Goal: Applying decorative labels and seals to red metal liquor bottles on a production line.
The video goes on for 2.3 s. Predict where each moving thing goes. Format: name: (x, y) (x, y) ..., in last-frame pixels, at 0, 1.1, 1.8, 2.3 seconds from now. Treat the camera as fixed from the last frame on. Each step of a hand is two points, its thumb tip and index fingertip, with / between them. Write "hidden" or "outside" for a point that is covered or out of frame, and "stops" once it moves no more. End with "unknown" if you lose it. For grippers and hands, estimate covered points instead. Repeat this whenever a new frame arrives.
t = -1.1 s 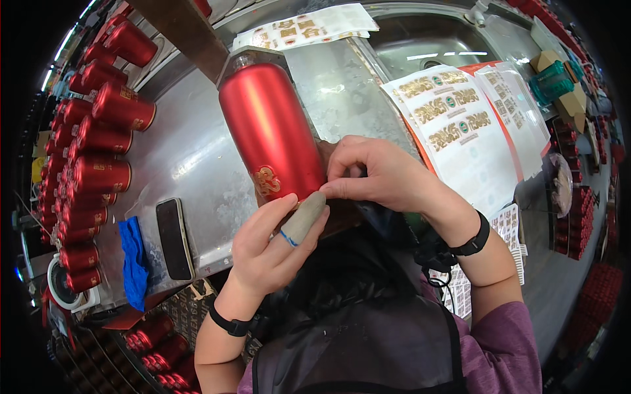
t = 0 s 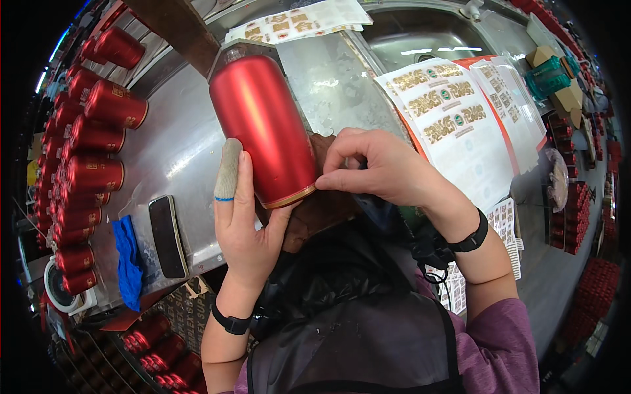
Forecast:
left hand: (291, 194)/(243, 149) (278, 203)/(231, 165) (286, 193)/(229, 148) (284, 189)/(228, 148)
right hand: (324, 186)/(332, 182) (318, 168)/(307, 148) (313, 167)/(311, 161) (311, 167)/(309, 161)

